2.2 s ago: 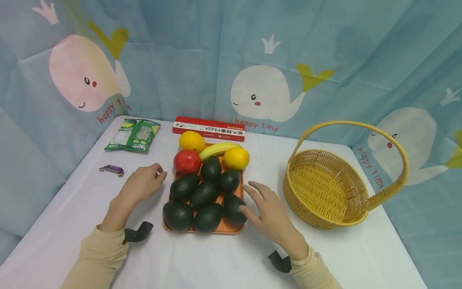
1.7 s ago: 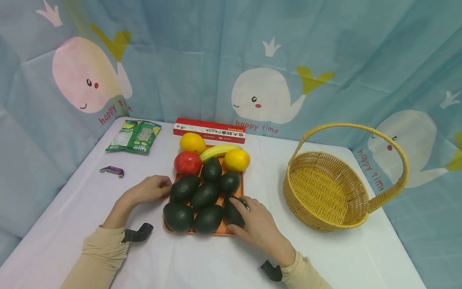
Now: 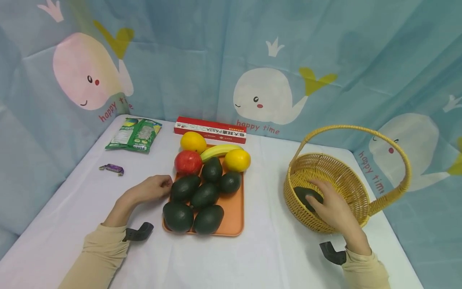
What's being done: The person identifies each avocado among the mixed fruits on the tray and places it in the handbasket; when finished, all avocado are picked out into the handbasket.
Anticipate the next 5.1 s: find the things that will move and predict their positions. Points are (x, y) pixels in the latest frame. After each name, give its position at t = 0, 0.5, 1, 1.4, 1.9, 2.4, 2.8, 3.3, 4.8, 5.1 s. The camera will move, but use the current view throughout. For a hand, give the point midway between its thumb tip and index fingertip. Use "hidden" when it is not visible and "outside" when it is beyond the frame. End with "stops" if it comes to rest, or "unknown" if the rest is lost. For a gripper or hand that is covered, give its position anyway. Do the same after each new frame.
dark green avocado: (209, 219) (209, 219) (208, 221) (273, 184) (342, 198) (332, 205) (333, 213) stops
dark green avocado: (230, 182) (230, 182) (230, 182) (230, 182) (230, 182) (230, 182) (230, 182) (229, 184) (337, 193) (332, 196)
right hand: (302, 190) (212, 214) (201, 227) (268, 188) (339, 198) (329, 207) (292, 188) (222, 191) (335, 192) (331, 195)

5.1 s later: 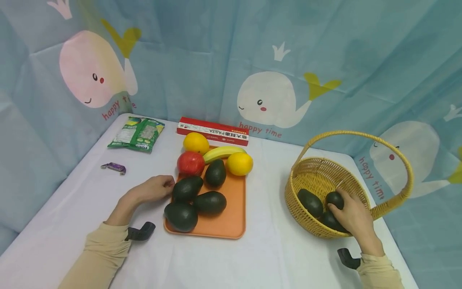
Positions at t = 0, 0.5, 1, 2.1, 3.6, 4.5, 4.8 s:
dark green avocado: (210, 202) (210, 202) (210, 202) (287, 186) (302, 183) stops
right hand: (333, 200) (318, 190) (226, 197) (280, 187) (304, 200) (172, 232) (176, 233)

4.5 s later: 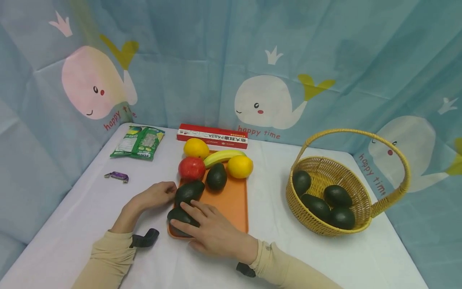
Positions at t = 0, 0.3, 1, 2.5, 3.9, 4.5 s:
dark green avocado: (183, 222) (183, 223) (192, 224) (241, 204) (317, 200) (315, 200)
right hand: (176, 236) (180, 237) (186, 233) (237, 210) (314, 196) (310, 196)

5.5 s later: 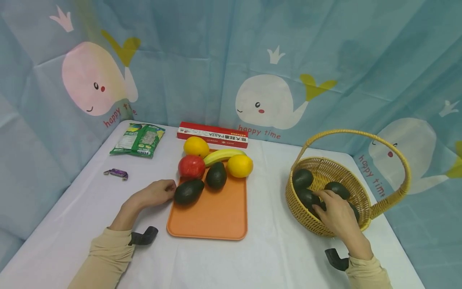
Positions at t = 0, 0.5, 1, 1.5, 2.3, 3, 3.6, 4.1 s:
right hand: (310, 201) (311, 202) (302, 191) (268, 188) (230, 193) (209, 190) stops

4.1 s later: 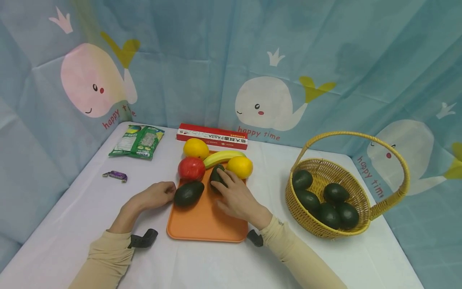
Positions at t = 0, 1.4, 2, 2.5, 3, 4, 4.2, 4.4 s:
dark green avocado: (219, 180) (235, 206) (237, 210) (244, 206) (299, 190) (329, 196) (326, 196) (318, 193)
right hand: (209, 193) (226, 215) (228, 216) (237, 210) (297, 190) (329, 194) (326, 195) (322, 198)

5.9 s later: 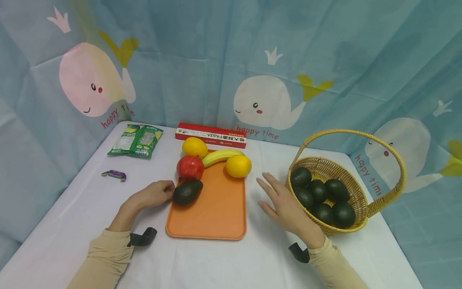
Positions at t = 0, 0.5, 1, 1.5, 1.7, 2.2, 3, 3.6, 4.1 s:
dark green avocado: (187, 193) (187, 193) (187, 193) (188, 192) (189, 194) (195, 199) (214, 206) (231, 205) (287, 188)
right hand: (254, 194) (216, 203) (191, 206) (175, 212) (178, 210) (184, 209) (203, 211) (219, 208) (279, 188)

